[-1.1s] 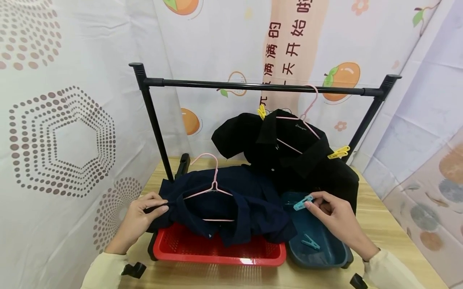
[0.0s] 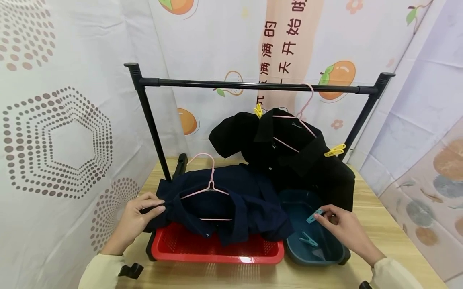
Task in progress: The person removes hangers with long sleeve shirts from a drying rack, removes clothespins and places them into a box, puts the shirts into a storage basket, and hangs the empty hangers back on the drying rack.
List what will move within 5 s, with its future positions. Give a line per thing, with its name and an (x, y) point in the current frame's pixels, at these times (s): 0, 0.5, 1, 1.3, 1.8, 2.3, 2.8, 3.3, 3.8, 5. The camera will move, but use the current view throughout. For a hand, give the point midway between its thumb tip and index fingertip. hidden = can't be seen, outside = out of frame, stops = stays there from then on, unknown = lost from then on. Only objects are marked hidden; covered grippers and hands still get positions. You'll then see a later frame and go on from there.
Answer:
teal clothespin: (314, 216) (312, 224) (314, 231) (314, 232) (313, 227) stops
left hand: (161, 207) (160, 207) (160, 208) (161, 207) (160, 207) (161, 207) (160, 208) (161, 207) (167, 205) (197, 195)
right hand: (318, 216) (313, 225) (313, 233) (313, 235) (313, 228) (311, 224) (289, 215) (277, 218) (280, 215) (276, 207)

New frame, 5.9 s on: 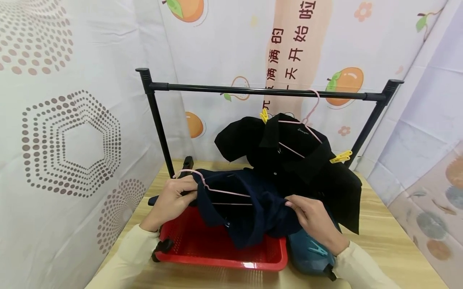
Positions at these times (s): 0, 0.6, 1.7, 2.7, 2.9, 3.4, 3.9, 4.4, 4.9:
pink wire hanger: (210, 191) (201, 185) (202, 178) (201, 174) (203, 175) (200, 176) (200, 176) (197, 183) (196, 182)
left hand: (199, 195) (190, 191) (190, 180) (188, 178) (189, 180) (182, 180) (181, 180) (184, 189) (181, 185)
right hand: (286, 206) (300, 194) (288, 190) (280, 198) (281, 199) (285, 202) (283, 204) (285, 200) (285, 204)

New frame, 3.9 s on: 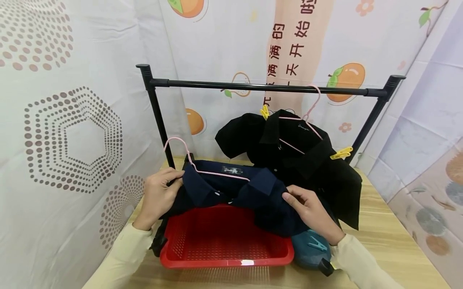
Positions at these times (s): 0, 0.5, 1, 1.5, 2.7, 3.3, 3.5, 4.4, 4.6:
right hand: (284, 200) (285, 196) (285, 200) (278, 193) (278, 180) (280, 192) (282, 189) (281, 195) (281, 194)

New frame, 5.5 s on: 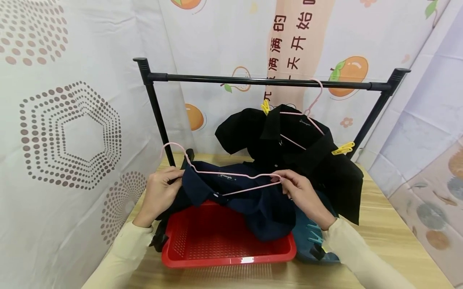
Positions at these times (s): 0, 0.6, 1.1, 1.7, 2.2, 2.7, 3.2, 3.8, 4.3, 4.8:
navy blue collared shirt: (233, 193) (235, 197) (235, 199) (235, 202) (235, 201) (235, 201) (231, 201) (225, 202) stops
pink wire hanger: (205, 175) (210, 181) (216, 179) (232, 174) (251, 171) (266, 170) (278, 166) (283, 154) (284, 134) (278, 113)
left hand: (183, 176) (189, 180) (191, 183) (192, 187) (196, 191) (195, 195) (191, 200) (174, 209) (162, 227) (167, 230)
right hand: (275, 179) (265, 191) (278, 187) (296, 184) (315, 182) (330, 184) (342, 185) (341, 184) (342, 175) (338, 155)

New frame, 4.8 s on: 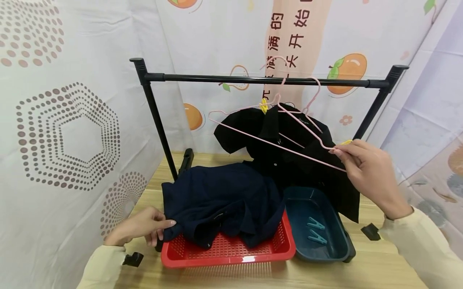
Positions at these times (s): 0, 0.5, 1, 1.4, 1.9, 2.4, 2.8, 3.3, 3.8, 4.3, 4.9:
pink wire hanger: (276, 112) (235, 106) (214, 111) (205, 115) (199, 122) (198, 130) stops
left hand: (166, 230) (167, 231) (167, 230) (167, 230) (167, 231) (167, 228) (166, 219) (164, 222) (165, 199) (191, 217) (183, 204)
right hand: (336, 153) (297, 140) (271, 139) (260, 143) (245, 159) (262, 180) (285, 197) (281, 203) (278, 186) (253, 209) (259, 211)

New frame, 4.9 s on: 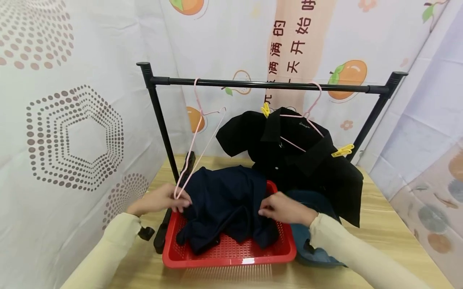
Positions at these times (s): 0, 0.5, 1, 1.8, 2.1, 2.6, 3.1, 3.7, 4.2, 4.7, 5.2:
left hand: (184, 206) (175, 194) (174, 192) (186, 201) (182, 205) (182, 184) (187, 176) (192, 201) (193, 196) (193, 186) (187, 175)
right hand: (260, 214) (263, 178) (263, 173) (254, 204) (252, 226) (253, 174) (251, 174) (252, 196) (251, 191) (245, 183) (257, 179)

